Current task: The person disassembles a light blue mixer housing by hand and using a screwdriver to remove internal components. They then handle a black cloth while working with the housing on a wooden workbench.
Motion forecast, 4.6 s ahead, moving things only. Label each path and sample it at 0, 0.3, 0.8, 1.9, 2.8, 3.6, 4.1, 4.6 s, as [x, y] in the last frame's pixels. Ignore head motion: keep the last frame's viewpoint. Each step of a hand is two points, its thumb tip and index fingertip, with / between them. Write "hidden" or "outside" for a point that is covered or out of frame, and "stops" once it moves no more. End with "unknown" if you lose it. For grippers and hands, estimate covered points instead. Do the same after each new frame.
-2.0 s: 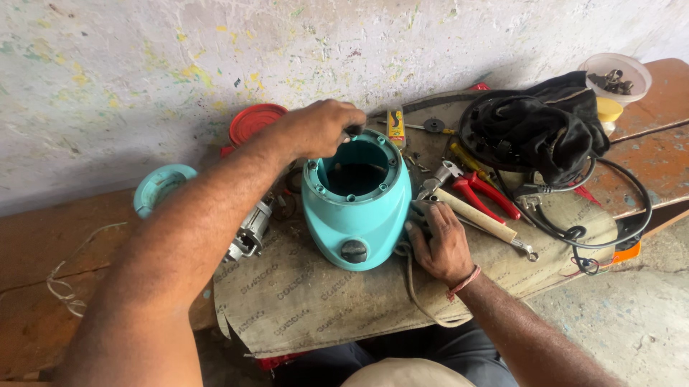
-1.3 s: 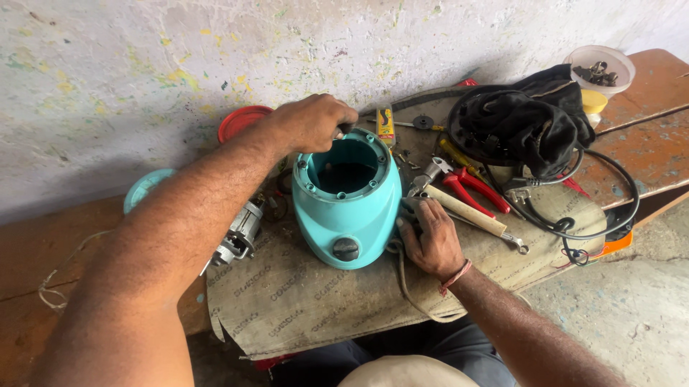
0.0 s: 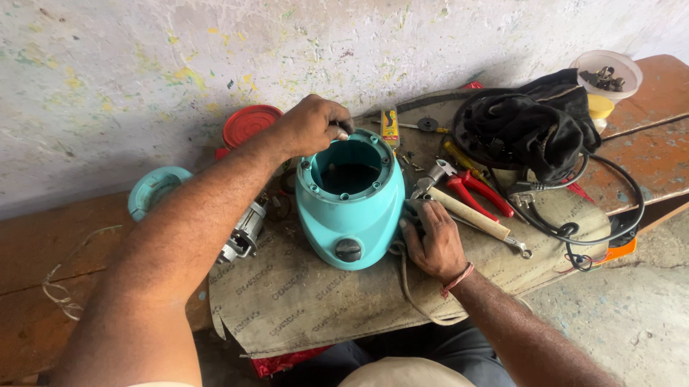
left hand: [345, 137]/[351, 131] [347, 136]/[351, 130] [371, 120]/[375, 115] [349, 155]/[356, 150] [340, 167]/[344, 156] [340, 168]/[344, 156] [334, 152]/[343, 138] [301, 154]/[304, 142]
right hand: [406, 223]/[409, 204] [406, 221]/[409, 204] [412, 209]/[418, 195] [430, 150]/[429, 149] [381, 163]/[385, 160] [379, 167]/[385, 158] [423, 150]/[421, 143] [387, 148]/[384, 132]

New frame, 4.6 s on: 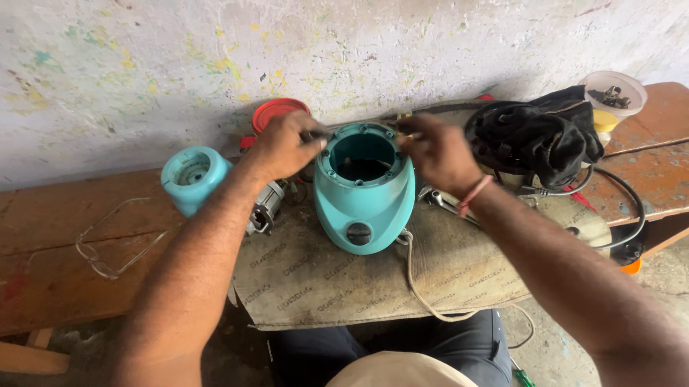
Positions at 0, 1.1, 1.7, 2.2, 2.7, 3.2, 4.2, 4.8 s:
left hand: [322, 141]/[325, 131] [328, 161]/[321, 148] [326, 162]/[321, 148] [328, 164]/[324, 153] [327, 160]/[321, 149] [325, 157]/[324, 149] [353, 137]/[351, 132] [352, 149]/[350, 141]
right hand: [402, 141]/[400, 126] [353, 174]/[357, 173] [356, 173]/[359, 172] [355, 173]/[358, 171] [357, 171]/[361, 169] [355, 171]/[359, 171] [362, 151]/[363, 121] [436, 154]/[429, 145]

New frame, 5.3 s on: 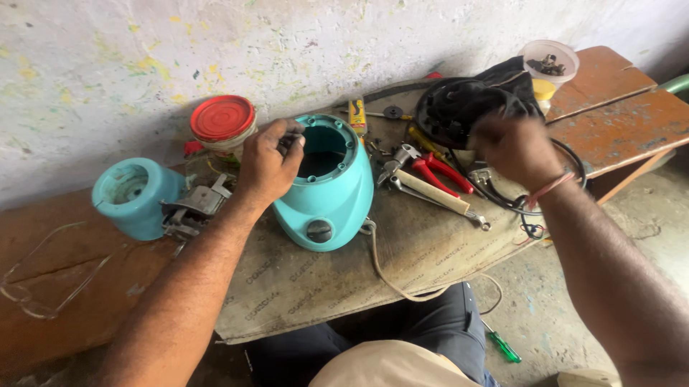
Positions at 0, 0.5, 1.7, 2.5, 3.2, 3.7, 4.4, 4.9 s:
green-handled screwdriver: [501, 344] [501, 344] [525, 241] [353, 133] [352, 128] [359, 128] [330, 139] [320, 140]
left hand: [300, 139]/[299, 130] [318, 195]/[297, 149] [312, 135]/[299, 107] [307, 132]/[309, 112] [297, 133]/[307, 111] [295, 134]/[306, 113] [278, 128]/[286, 117] [277, 128]/[288, 122]
right hand: [478, 137]/[477, 132] [485, 278]/[486, 276] [528, 229]/[541, 179] [381, 145]/[365, 127] [371, 127]/[348, 123] [367, 125]/[348, 120] [338, 144]/[335, 142] [331, 152]/[333, 149]

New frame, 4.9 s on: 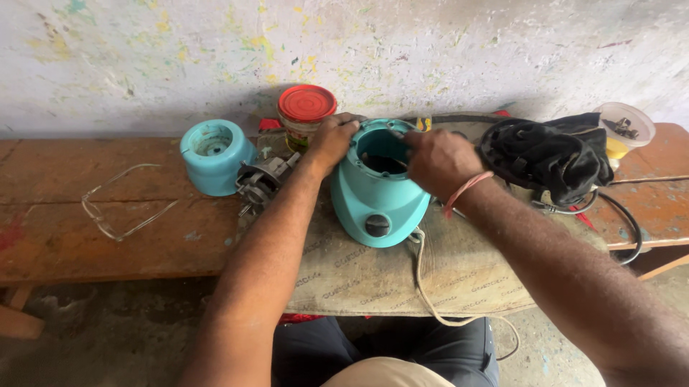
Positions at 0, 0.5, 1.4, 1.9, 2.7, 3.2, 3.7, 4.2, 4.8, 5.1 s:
green-handled screwdriver: [409, 140] [396, 152] [395, 150] [408, 110] [357, 94] [364, 87] [369, 75] [373, 95] [372, 85] [411, 42]
left hand: [358, 123]/[367, 121] [355, 119]/[361, 117] [365, 166]/[345, 136] [378, 121]/[372, 87] [366, 126]/[356, 118] [362, 143]/[357, 132] [358, 147]/[358, 139] [356, 147]/[357, 138] [354, 151]/[360, 135] [363, 139]/[360, 116]
right hand: [411, 154]/[410, 152] [412, 163]/[406, 162] [407, 154]/[398, 150] [412, 107]/[408, 92] [396, 150]/[396, 132] [362, 103]/[368, 82] [364, 89]/[379, 68] [369, 105]/[379, 80] [376, 87]/[387, 60] [406, 42]/[421, 23]

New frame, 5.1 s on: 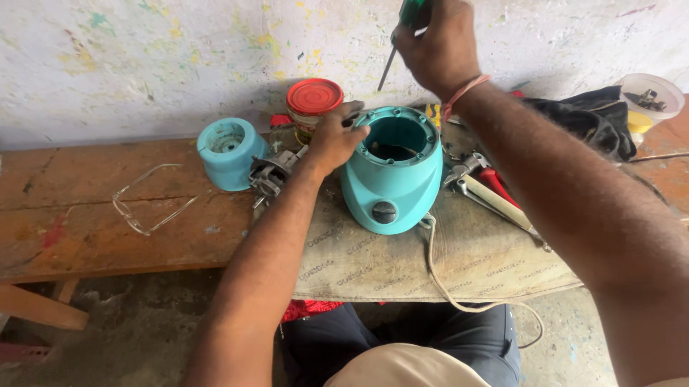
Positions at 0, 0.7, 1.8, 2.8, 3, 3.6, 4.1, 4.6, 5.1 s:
green-handled screwdriver: [404, 27] [384, 47] [370, 44] [430, 41] [429, 45] [413, 55] [401, 57] [410, 58] [424, 47]
left hand: [366, 129]/[362, 106] [363, 131]/[366, 106] [364, 132]/[364, 107] [380, 117]/[396, 88] [379, 118]/[394, 97] stops
right hand: [399, 27]/[412, 7] [376, 56]/[386, 4] [360, 44]/outside [425, 29]/outside [425, 34]/outside [404, 57]/[405, 21] [397, 55]/[393, 22] [409, 48]/[412, 16] [420, 34]/[427, 5]

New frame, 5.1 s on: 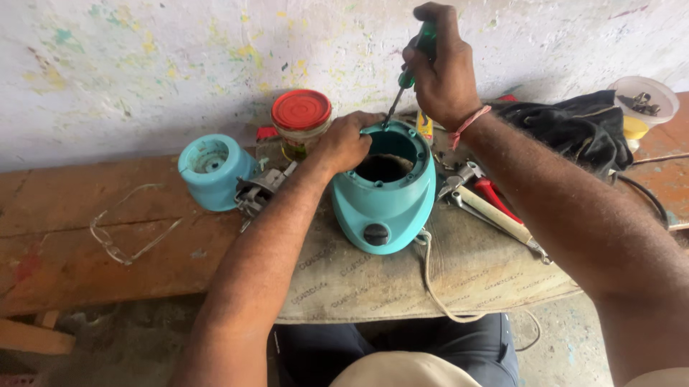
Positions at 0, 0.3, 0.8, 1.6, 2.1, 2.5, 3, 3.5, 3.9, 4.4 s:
green-handled screwdriver: [412, 67] [476, 43] [483, 100] [464, 101] [469, 156] [480, 185] stops
yellow-handled screwdriver: [489, 163] [489, 163] [489, 163] [489, 163] [489, 163] [489, 163] [489, 163] [489, 163] [487, 161] [493, 149]
left hand: [366, 137]/[382, 116] [366, 138]/[384, 116] [368, 139]/[387, 118] [365, 141]/[385, 119] [367, 140]/[385, 117] [367, 141]/[389, 119] [366, 139]/[387, 117] [344, 112]/[349, 92] [343, 133]/[350, 121] [350, 144]/[360, 132]
right hand: [407, 53]/[414, 24] [486, 15]/outside [485, 85]/[509, 58] [455, 89]/[464, 59] [476, 177]/[460, 169] [506, 184]/[507, 183] [517, 188]/[512, 182] [509, 190]/[509, 178] [505, 179]/[508, 171] [509, 164]/[519, 148]

